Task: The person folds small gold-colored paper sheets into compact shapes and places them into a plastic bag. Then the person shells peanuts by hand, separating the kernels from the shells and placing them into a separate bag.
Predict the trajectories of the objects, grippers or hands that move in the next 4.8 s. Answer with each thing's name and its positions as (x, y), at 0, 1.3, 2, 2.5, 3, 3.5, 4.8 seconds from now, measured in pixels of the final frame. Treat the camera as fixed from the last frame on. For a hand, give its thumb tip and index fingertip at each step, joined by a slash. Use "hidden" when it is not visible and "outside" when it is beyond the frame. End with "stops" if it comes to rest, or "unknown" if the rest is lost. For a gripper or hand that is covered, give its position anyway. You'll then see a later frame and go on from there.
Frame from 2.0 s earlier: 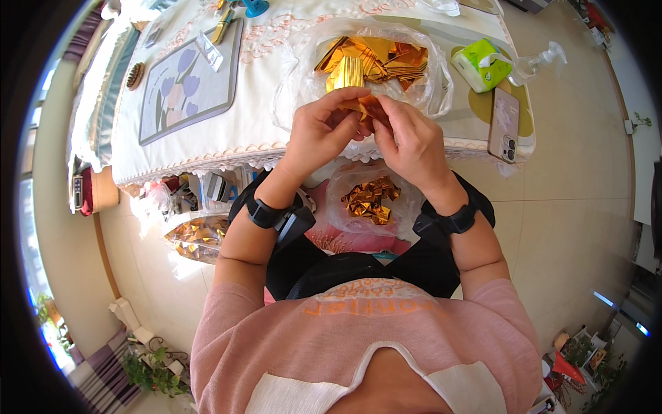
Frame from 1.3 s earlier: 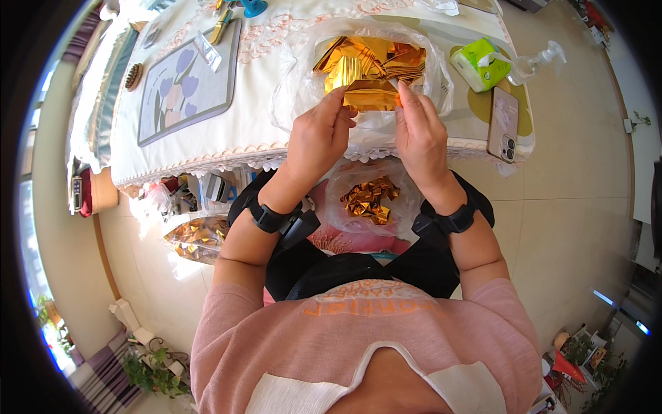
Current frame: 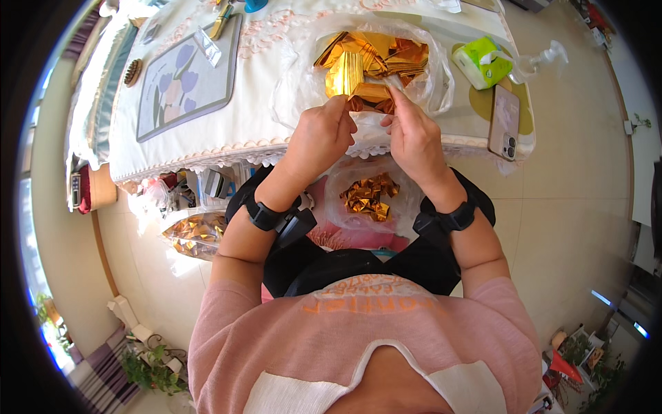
clear plastic bag of folded gold ingots: (369, 198) (370, 193) (371, 194) (364, 185) (366, 191) stops
left hand: (343, 113)/(352, 106) (343, 211)/(341, 205) (328, 191)/(330, 179) (326, 198)/(313, 177) (331, 191)/(324, 186) (329, 175)/(325, 172) (314, 164)/(323, 161)
right hand: (399, 113)/(392, 86) (407, 188)/(407, 182) (409, 183)/(409, 184) (415, 183)/(426, 175) (419, 173)/(423, 176) (415, 177)/(420, 176) (404, 186)/(405, 193)

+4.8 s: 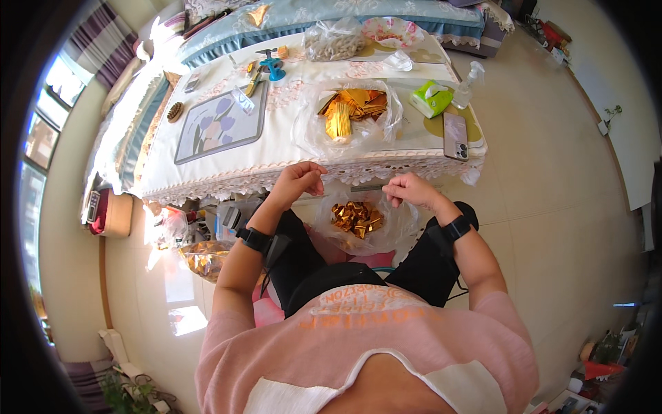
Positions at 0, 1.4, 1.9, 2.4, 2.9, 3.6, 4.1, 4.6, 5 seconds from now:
left hand: (318, 171)/(325, 172) (392, 117)/(388, 111) (466, 73)/(457, 81) (492, 74)/(489, 83) (496, 85)/(493, 94) (512, 34)/(508, 39) (463, 1)/(460, 4) outside outside
right hand: (385, 190)/(387, 198) (532, 205)/(511, 205) (622, 223)/(604, 217) (622, 153)/(607, 149) (575, 51)/(566, 52) unknown

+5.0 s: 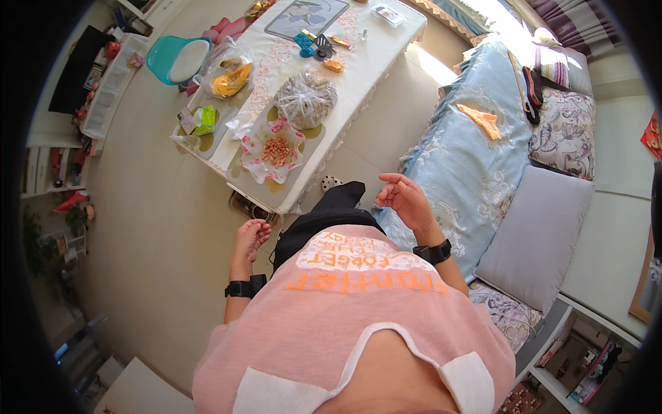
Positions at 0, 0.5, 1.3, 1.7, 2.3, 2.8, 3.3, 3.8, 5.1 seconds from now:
left hand: (260, 222)/(264, 221) (297, 237)/(300, 236) (455, 262)/(468, 262) (374, 234)/(380, 241) (359, 222)/(353, 213) (310, 125)/(300, 123) (309, 115)/(295, 110) (313, 119)/(309, 114) (317, 123)/(310, 123)
right hand: (402, 182)/(382, 177) (374, 101)/(360, 111) (505, 112)/(504, 118) (411, 91)/(396, 90) (422, 91)/(406, 98) (317, 98)/(312, 88) (320, 122)/(318, 121) (318, 108)/(307, 103) (332, 73)/(335, 65)

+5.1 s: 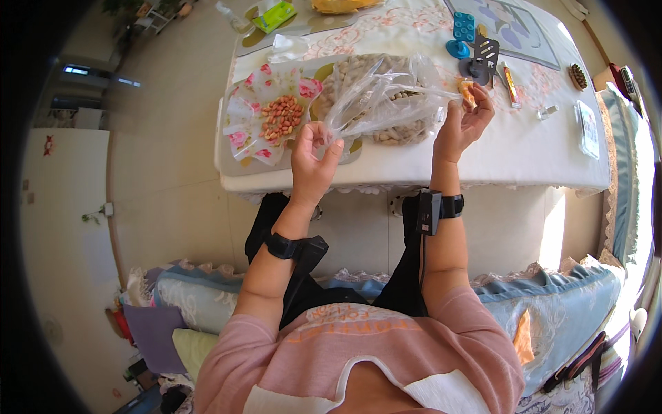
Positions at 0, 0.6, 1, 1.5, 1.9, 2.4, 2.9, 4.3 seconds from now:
peanut pod: hidden hidden hidden hidden hidden (345, 114) (337, 126) (342, 116)
left hand: (338, 136)/(328, 126) (351, 125)/(344, 105) (344, 106)/(340, 104) (351, 135)/(358, 119) (352, 152)/(354, 123) (342, 119)/(333, 95) (346, 117)/(349, 108) (341, 129)/(350, 104)
right hand: (452, 97)/(470, 91) (420, 100)/(433, 97) (382, 114)/(388, 117) (384, 109)/(385, 106) (375, 110)/(380, 105) (345, 116)/(343, 110) (336, 125)/(333, 125) (337, 116)/(345, 112)

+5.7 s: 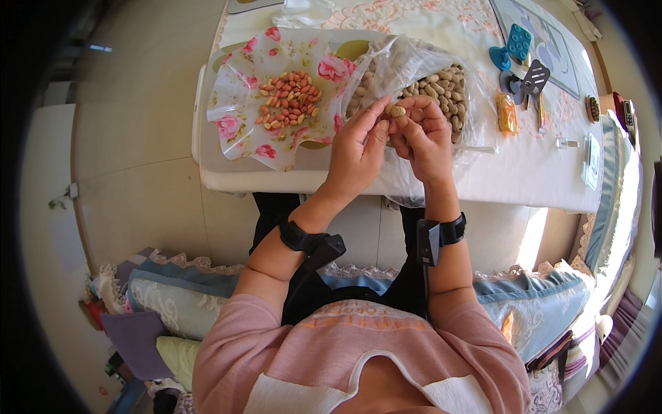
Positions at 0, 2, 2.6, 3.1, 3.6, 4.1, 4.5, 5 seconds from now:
peanut pod: (396, 112) (371, 134) (379, 130) (378, 128) (402, 109) hidden hidden hidden
peanut pod: hidden hidden hidden hidden hidden hidden (417, 112) (393, 123)
left hand: (385, 123)/(389, 101) (390, 128)/(392, 119) (376, 129)/(400, 124) (367, 130)/(393, 110) (376, 137)/(387, 102) (319, 113)/(305, 66) (373, 132)/(383, 107) (380, 122)/(381, 112)
right hand: (403, 115)/(402, 109) (367, 136)/(359, 134) (382, 131)/(369, 121) (381, 120)/(371, 121) (410, 108)/(401, 103) (420, 108)/(426, 115) (411, 118)/(411, 114) (398, 126)/(390, 120)

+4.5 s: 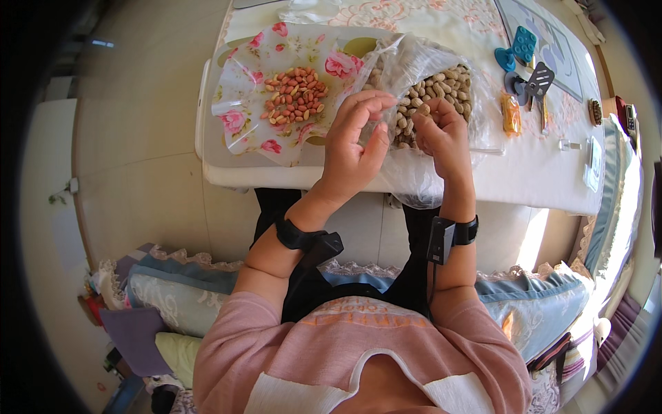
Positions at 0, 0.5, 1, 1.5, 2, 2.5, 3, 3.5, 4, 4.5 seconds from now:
peanut pod: (423, 111) (400, 121) (393, 118) (376, 129) (381, 126) (387, 127) (390, 119) (387, 116) (386, 119) hidden
left hand: (380, 129)/(391, 105) (387, 119)/(389, 109) (395, 121)/(387, 102) (395, 125)/(395, 113) (390, 120)/(401, 112) (385, 126)/(396, 118) (387, 115)/(407, 112) (384, 119)/(396, 96) (374, 129)/(388, 101) (312, 99)/(313, 61)
right hand: (418, 117)/(417, 113) (405, 124)/(398, 117) (399, 123)/(388, 121) (380, 128)/(369, 129) (384, 128)/(367, 126) (376, 133)/(368, 138) (394, 122)/(379, 130) (390, 119)/(387, 112) (385, 124)/(395, 112) (483, 99)/(459, 101)

